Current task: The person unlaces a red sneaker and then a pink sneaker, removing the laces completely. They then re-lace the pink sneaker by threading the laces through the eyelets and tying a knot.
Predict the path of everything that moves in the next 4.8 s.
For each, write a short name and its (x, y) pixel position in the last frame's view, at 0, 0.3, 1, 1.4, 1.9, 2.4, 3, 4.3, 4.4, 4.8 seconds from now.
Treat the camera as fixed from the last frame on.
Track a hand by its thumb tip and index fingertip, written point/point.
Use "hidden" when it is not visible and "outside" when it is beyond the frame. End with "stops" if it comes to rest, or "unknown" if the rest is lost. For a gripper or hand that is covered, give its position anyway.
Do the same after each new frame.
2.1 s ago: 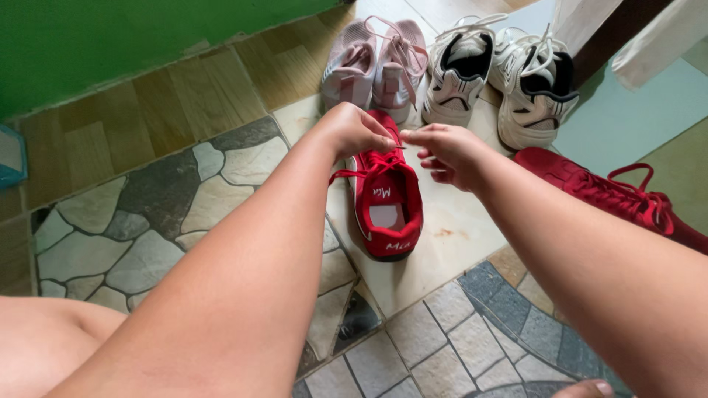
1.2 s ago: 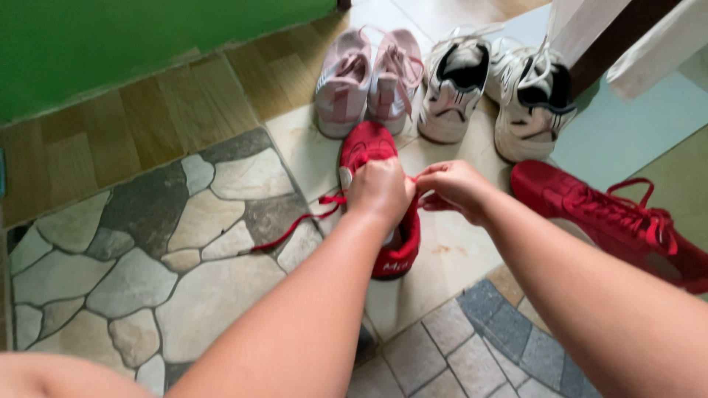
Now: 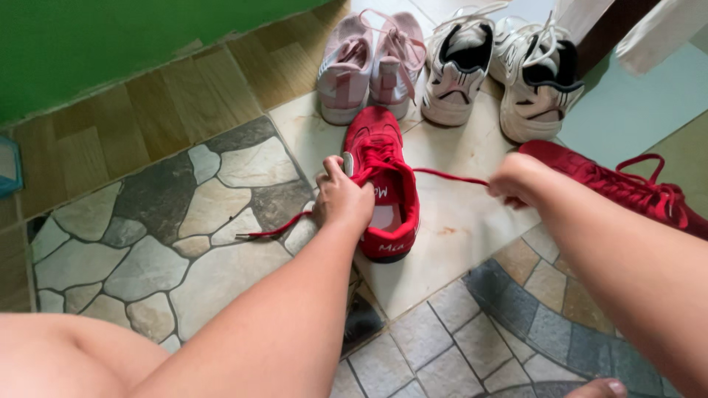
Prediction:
red shoelace: (383, 158) (379, 162) (392, 155) (399, 158) (391, 161) (390, 154) (390, 154) (391, 151) stops
left hand: (368, 185)/(336, 162) (367, 186)/(338, 172) (376, 195)/(385, 172) (397, 168)/(391, 156) (376, 196)/(358, 177) (381, 189)/(356, 189) (355, 185)/(348, 192) (374, 131)/(372, 132) (358, 131)/(366, 130) (353, 145)/(376, 133)
right hand: (484, 196)/(491, 198) (421, 183)/(420, 181) (412, 193)/(432, 171) (403, 184)/(424, 160) (420, 179)/(431, 164) (415, 178)/(421, 166) stops

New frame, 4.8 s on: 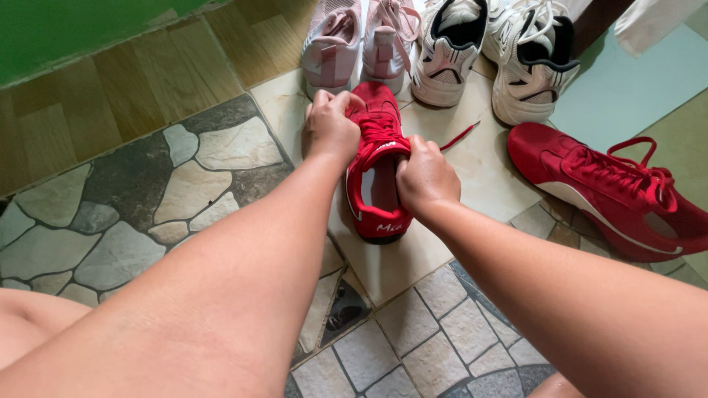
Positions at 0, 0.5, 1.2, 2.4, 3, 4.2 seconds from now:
red shoelace: (377, 129) (378, 135) (378, 135) (384, 116) (387, 93) (385, 122)
left hand: (340, 126)/(363, 113) (370, 152)/(353, 159) (339, 156)/(335, 165) (360, 124)/(386, 104) (392, 90)/(394, 102) (391, 99)/(389, 102)
right hand: (402, 157)/(407, 144) (403, 162)/(409, 146) (424, 150)/(422, 152) (403, 104)/(393, 105) (394, 79)/(377, 54) (392, 117)/(387, 119)

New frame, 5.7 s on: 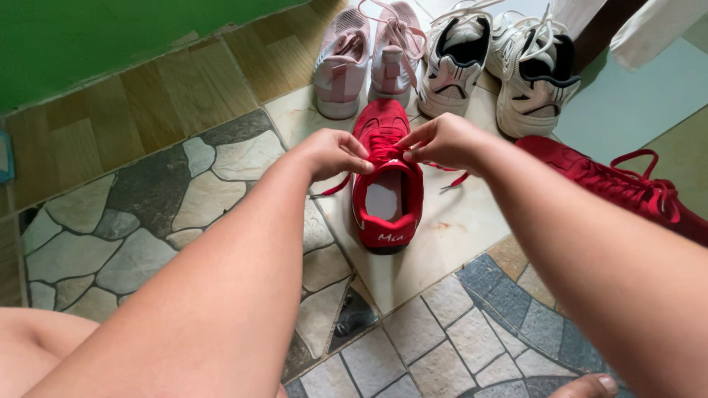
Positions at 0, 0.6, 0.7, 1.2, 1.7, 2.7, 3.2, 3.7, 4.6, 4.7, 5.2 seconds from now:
red shoelace: (384, 150) (394, 159) (390, 157) (391, 146) (386, 153) (406, 157) (402, 153) (397, 157) (385, 153) (385, 148) (392, 152)
left hand: (369, 171)/(363, 164) (343, 149)/(347, 150) (345, 130)/(352, 135) (388, 142)/(390, 137) (385, 133)/(387, 138) (398, 156)/(386, 145) (378, 157)/(373, 151) (367, 158)/(352, 140) (357, 150)/(350, 145) (353, 151)/(348, 147) (347, 154)/(343, 151)
right hand: (410, 159)/(403, 148) (425, 167)/(427, 169) (421, 155)/(421, 158) (402, 140)/(398, 137) (397, 145)/(403, 141) (406, 141)/(409, 140) (421, 149)/(424, 150) (419, 155)/(416, 152) (402, 143)/(416, 154) (404, 139)/(407, 149) (441, 147)/(438, 149)

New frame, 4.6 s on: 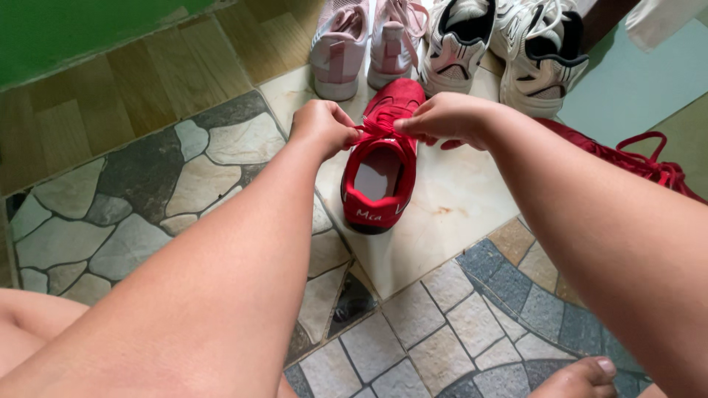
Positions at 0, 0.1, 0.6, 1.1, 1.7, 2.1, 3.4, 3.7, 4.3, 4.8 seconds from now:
red sneaker: (382, 158) (382, 152) (383, 158) (382, 149) (385, 153) (366, 151) (150, 151) (149, 157) stops
red sneaker: (625, 166) (625, 166) (625, 166) (625, 166) (568, 186) (431, 166) (217, 131) stops
red shoelace: (383, 129) (384, 124) (390, 133) (138, 135) stops
pink sneaker: (341, 48) (341, 48) (341, 48) (341, 48) (341, 48) (341, 48) (341, 48) (341, 48) (323, 14) (375, 153)
left hand: (356, 132)/(348, 128) (351, 134)/(347, 130) (345, 138)/(342, 134) (415, 152)/(391, 156) (411, 193)/(404, 176) (403, 178)/(393, 167) (207, 166)/(170, 140) (274, 73)/(277, 55) (332, 93)/(342, 70) (372, 140)/(365, 146)
right hand: (401, 125)/(416, 136) (404, 121)/(406, 132) (442, 130)/(438, 132) (579, 169)/(618, 157) (556, 187)/(612, 167) (403, 161)/(442, 124) (226, 152)/(230, 115) (319, 60)/(324, 47) (363, 64)/(367, 46) (406, 158)/(406, 154)

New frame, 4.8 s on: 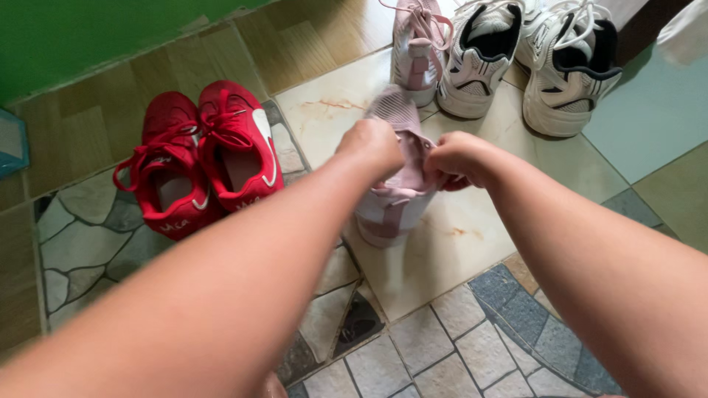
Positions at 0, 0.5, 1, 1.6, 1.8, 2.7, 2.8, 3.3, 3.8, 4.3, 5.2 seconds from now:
pink sneaker: (396, 171) (430, 195) (432, 212) (433, 207) (433, 207) (433, 207) (433, 207) (434, 199) (429, 191) (431, 189) (445, 199)
pink shoelace: (398, 190) (436, 186) (349, 143) (361, 158) (338, 178) (318, 175) (317, 173) (314, 170) (311, 170) (313, 164) (326, 178)
left hand: (392, 154)/(385, 160) (450, 174)/(435, 172) (287, 128)/(304, 131) (367, 93)/(382, 106) (387, 110)/(392, 114) (413, 148)/(417, 127) (415, 146)/(414, 123) (410, 142)/(400, 144) (405, 149)/(402, 151) (401, 149)/(402, 150) (446, 184)/(401, 148)
right hand: (426, 173)/(426, 169) (455, 186)/(455, 180) (437, 151)/(424, 163) (368, 164)/(362, 166) (376, 148)/(359, 162) (464, 122)/(448, 113) (475, 123)/(460, 120) (423, 151)/(428, 166) (424, 139)/(413, 153) (430, 148)/(417, 145) (427, 154)/(433, 154)

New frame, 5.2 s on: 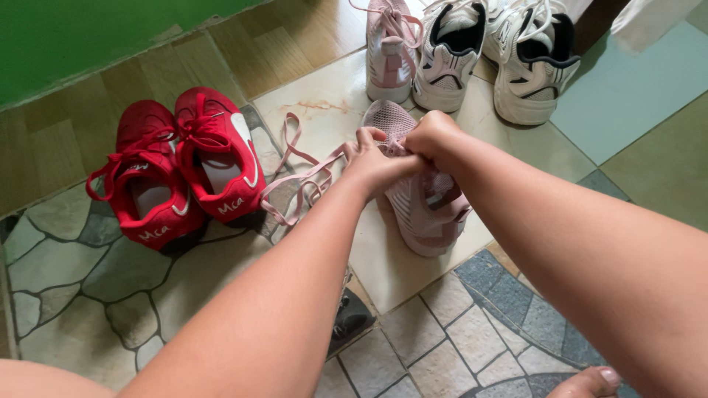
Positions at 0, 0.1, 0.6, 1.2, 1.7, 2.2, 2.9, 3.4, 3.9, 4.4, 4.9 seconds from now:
pink sneaker: (420, 186) (423, 189) (399, 176) (405, 192) (405, 190) (395, 191) (397, 186) (399, 193) (395, 187) stops
pink shoelace: (304, 175) (305, 174) (379, 142) (386, 152) (318, 183) (310, 179) (401, 153) (404, 160) (420, 149) (418, 145) (398, 167)
left hand: (421, 171)/(376, 141) (415, 168)/(373, 138) (370, 153)/(356, 133) (400, 115)/(398, 121) (411, 149)/(404, 148) (409, 145)/(403, 145) (401, 166)/(359, 138) (399, 170)/(360, 145) (364, 159)/(343, 146) (319, 129)/(302, 132) (320, 179)/(310, 174)
right hand: (402, 145)/(407, 145) (401, 145)/(414, 148) (481, 107)/(484, 113) (413, 128)/(417, 127) (430, 148)/(424, 142) (421, 134)/(416, 142) (492, 115)/(480, 143) (419, 153)/(432, 158) (555, 119)/(559, 124) (578, 47)/(565, 59) (513, 144)/(507, 139)

